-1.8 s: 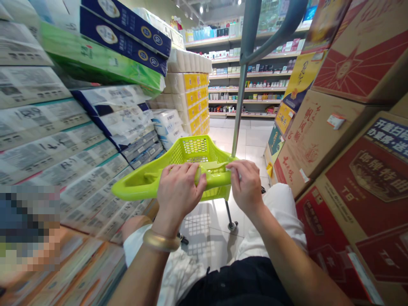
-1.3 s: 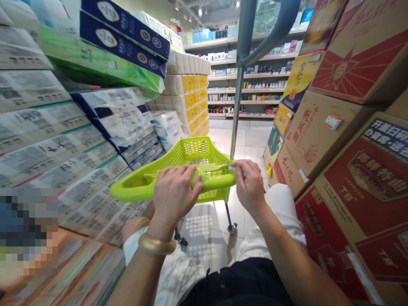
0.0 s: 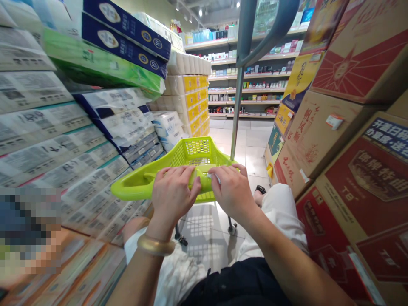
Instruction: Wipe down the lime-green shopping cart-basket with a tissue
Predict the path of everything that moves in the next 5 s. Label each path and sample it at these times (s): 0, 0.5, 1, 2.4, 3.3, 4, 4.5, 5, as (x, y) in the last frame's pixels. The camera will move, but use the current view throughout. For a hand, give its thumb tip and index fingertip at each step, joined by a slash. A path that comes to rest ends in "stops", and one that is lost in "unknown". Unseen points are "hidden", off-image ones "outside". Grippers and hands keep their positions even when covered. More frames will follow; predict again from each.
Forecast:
crumpled white tissue: (210, 175) (211, 177) hidden (221, 179) (225, 166) (224, 161) (224, 148) (224, 133)
left hand: (198, 178)/(196, 169) (198, 178)/(195, 169) (195, 179)/(193, 170) (218, 184)/(216, 192) (209, 194)/(206, 209) stops
right hand: (214, 175)/(209, 176) (218, 178)/(210, 178) (231, 176)/(221, 177) (231, 183)/(223, 179) (218, 166)/(222, 157) (215, 163)/(219, 156) unknown

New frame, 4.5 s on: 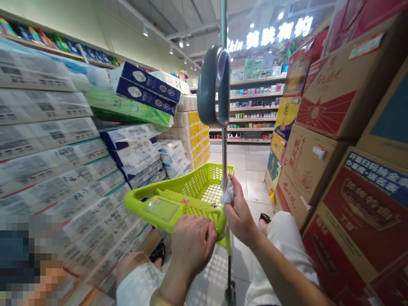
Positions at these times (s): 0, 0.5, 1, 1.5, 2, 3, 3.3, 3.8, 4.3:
crumpled white tissue: (226, 179) (225, 167) (225, 157) (224, 140) (227, 107) hidden hidden hidden hidden

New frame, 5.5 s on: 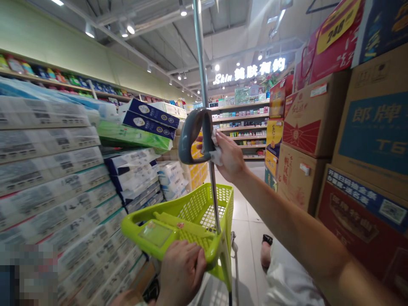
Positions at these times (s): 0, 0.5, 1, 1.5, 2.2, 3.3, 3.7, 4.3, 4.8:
crumpled white tissue: (215, 151) (217, 180) (219, 210) (216, 227) (211, 228) (213, 217) (213, 195) (210, 191) (208, 196)
left hand: (201, 249)/(197, 269) (203, 249)/(197, 269) (202, 249)/(197, 270) (202, 250)/(197, 271) (196, 252)/(195, 269) (197, 250)/(194, 270) (199, 250)/(195, 270) (197, 253)/(192, 272) (195, 253)/(188, 273)
right hand: (213, 133)/(205, 138) (213, 178)/(213, 167) (216, 207)/(210, 199) (221, 211)/(208, 208) (214, 218)/(208, 212) (207, 222)/(210, 199) (206, 200)/(209, 183) (202, 191)/(204, 172) (202, 198)/(202, 178)

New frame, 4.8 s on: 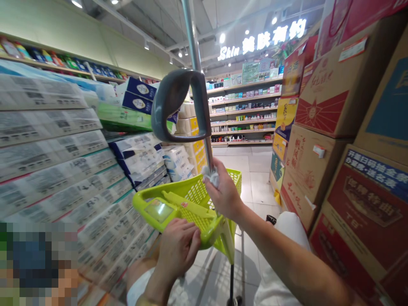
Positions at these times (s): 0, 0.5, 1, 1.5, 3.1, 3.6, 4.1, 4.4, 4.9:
lime-green shopping cart: (200, 201) (204, 197) (208, 197) stops
crumpled white tissue: (211, 177) (218, 207) (209, 213) (205, 213) (201, 218) (203, 220) (203, 220) (203, 220) (201, 216)
left hand: (199, 230)/(193, 247) (187, 231)/(191, 236) (203, 228)/(200, 220) (201, 230)/(198, 224) (198, 220)/(189, 221) (199, 222)/(191, 221) (200, 222)/(192, 221) (198, 223)/(192, 220) (190, 224)/(191, 217)
right hand: (204, 179)/(204, 159) (215, 209)/(210, 201) (211, 210)/(206, 216) (206, 208)/(202, 216) unknown

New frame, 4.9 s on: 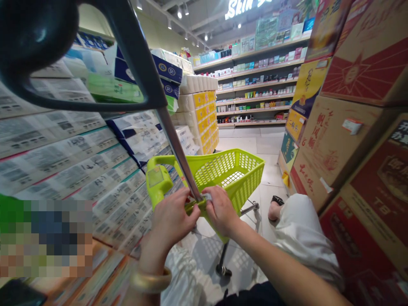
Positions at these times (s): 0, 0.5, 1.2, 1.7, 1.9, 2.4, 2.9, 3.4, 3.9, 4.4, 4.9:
crumpled white tissue: (207, 196) (215, 192) (213, 189) (211, 192) hidden hidden hidden hidden (200, 198) (202, 197) (205, 198)
right hand: (207, 201)/(200, 195) (217, 193)/(211, 192) (209, 189)/(204, 191) (211, 189)/(206, 192) (206, 194)/(200, 195) (205, 195)/(199, 195) (204, 197)/(198, 197) (202, 197)/(197, 197) (202, 201)/(196, 196) (205, 199)/(199, 196) (206, 200)/(200, 197)

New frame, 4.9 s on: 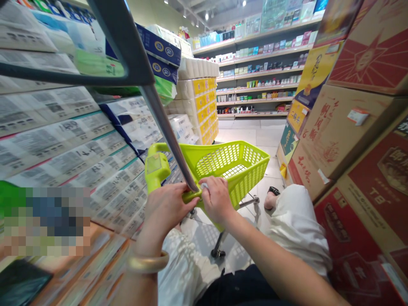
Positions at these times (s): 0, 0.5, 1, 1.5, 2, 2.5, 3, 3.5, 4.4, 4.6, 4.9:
lime-green shopping cart: (215, 173) (213, 173) (213, 173) (212, 173) (213, 173) (211, 172) (208, 175) (207, 175) stops
crumpled white tissue: (204, 186) (209, 185) (216, 182) (217, 181) (212, 183) (208, 183) (215, 183) (217, 182) (213, 184) (201, 190) (218, 181)
left hand: (196, 196)/(192, 192) (195, 198)/(191, 194) (194, 198)/(189, 194) (194, 199)/(189, 195) (193, 199)/(189, 194) (191, 197)/(185, 194) (180, 203)/(185, 193) (198, 198)/(198, 180) (196, 203)/(191, 181) (195, 206)/(193, 183) (199, 205)/(202, 185)
right hand: (206, 187)/(199, 185) (210, 186)/(204, 184) (216, 184)/(209, 182) (217, 182)/(210, 182) (212, 184)/(206, 184) (209, 184)/(203, 185) (216, 184)/(211, 184) (218, 184)/(213, 183) (212, 186)/(207, 185) (203, 189)/(198, 189) (217, 183)/(213, 183)

